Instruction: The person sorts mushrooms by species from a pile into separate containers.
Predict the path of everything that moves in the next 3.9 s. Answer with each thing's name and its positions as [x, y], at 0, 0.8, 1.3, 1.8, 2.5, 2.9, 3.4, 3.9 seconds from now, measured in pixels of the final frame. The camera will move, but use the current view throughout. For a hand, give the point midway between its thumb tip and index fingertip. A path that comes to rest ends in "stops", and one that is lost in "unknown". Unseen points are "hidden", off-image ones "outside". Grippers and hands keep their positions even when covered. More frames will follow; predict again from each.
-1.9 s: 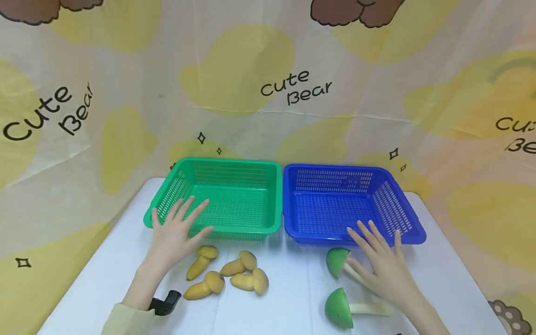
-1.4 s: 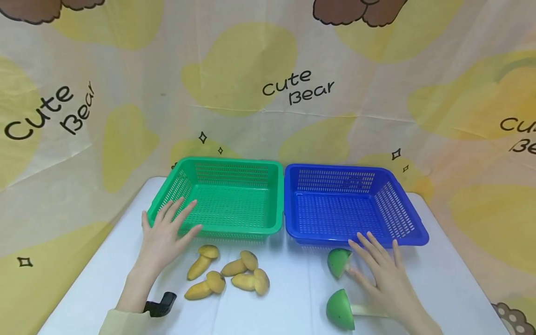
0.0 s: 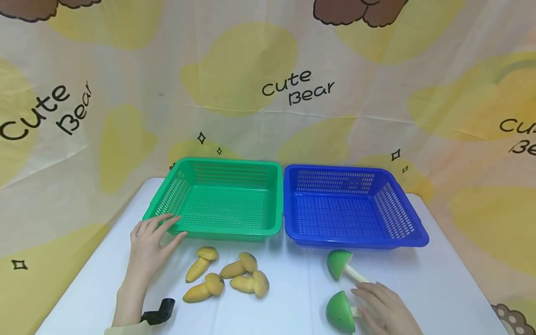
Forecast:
green-capped mushroom with white stem: [349, 312] [350, 312] [346, 312] [341, 302] [326, 281] [312, 261] [291, 237] [273, 220]
right hand: [351, 299] [354, 313] [352, 312] [347, 303] [330, 283] [317, 265] [295, 242] [276, 224]

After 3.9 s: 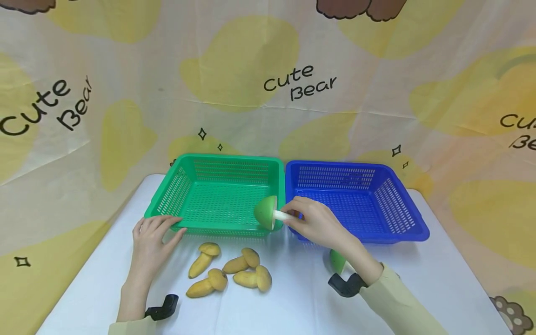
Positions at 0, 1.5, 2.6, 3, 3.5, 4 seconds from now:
green-capped mushroom with white stem: [276, 215] [239, 203] [241, 211] stops
right hand: [279, 219] [238, 206] [238, 213] [241, 208] [244, 206] [253, 208]

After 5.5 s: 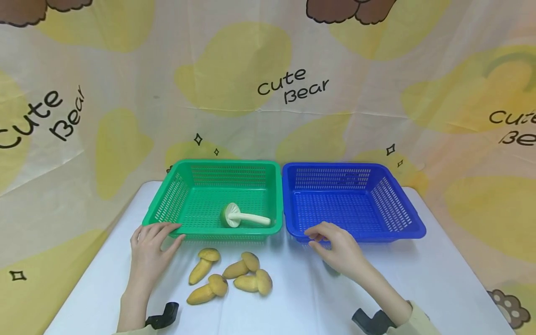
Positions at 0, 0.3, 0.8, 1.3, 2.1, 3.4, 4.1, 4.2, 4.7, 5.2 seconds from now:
green-capped mushroom with white stem: [334, 266] [334, 266] [334, 266] [334, 266] [346, 268] [315, 251] [272, 212] [267, 206] [243, 191] [241, 192]
right hand: [305, 242] [320, 251] [341, 261] [352, 265] [354, 272] [323, 254] [280, 218] [274, 212] [247, 194] [242, 195]

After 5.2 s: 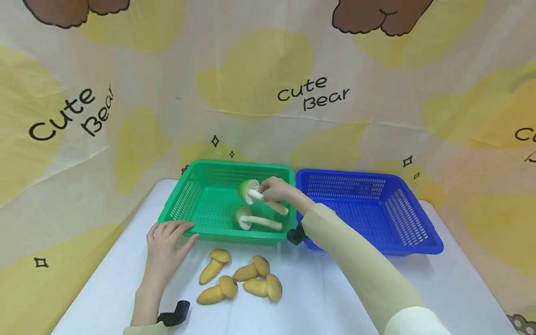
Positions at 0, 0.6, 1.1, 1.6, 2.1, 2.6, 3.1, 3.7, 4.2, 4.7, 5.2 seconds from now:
green-capped mushroom with white stem: [258, 195] [259, 200] [260, 209] stops
left hand: [191, 232] [192, 232] [192, 232] [192, 232] [196, 231] [221, 238] [248, 256] [268, 284] [272, 294] stops
right hand: [256, 198] [259, 203] [264, 197] [265, 197] [281, 201] [300, 210] [326, 227] [364, 242] [385, 247] [394, 249] [394, 248]

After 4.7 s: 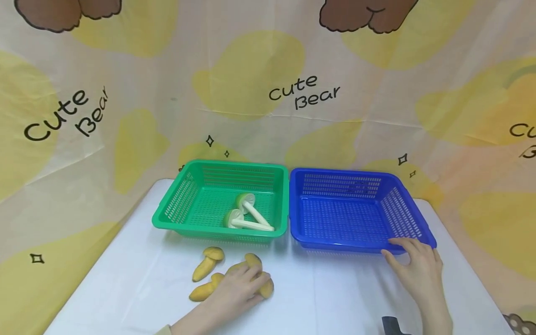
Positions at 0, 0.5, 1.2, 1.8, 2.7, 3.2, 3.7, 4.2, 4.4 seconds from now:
yellow mushroom with brown cap: [260, 287] [261, 287] [262, 281] [273, 275] [310, 233] [324, 215] [329, 217] [327, 221] [326, 224]
left hand: [263, 289] [263, 292] [262, 288] [273, 282] [309, 236] [320, 221] [325, 218] [325, 221] [326, 223]

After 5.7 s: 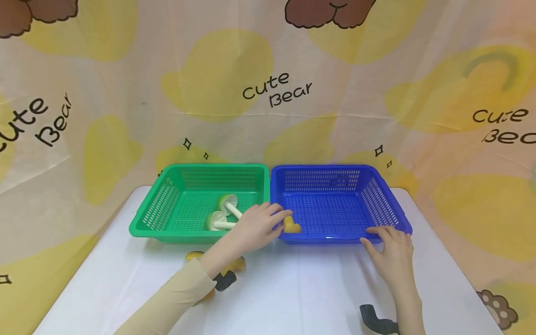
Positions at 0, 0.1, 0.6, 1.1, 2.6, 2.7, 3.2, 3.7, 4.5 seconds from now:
yellow mushroom with brown cap: [234, 266] [234, 266] [234, 266] [234, 266] [235, 264] [238, 264] [253, 261] [275, 251] [304, 221]
left hand: [285, 220] [282, 223] [268, 242] [245, 257] [240, 263] [244, 263] [259, 262] [282, 256] [310, 225]

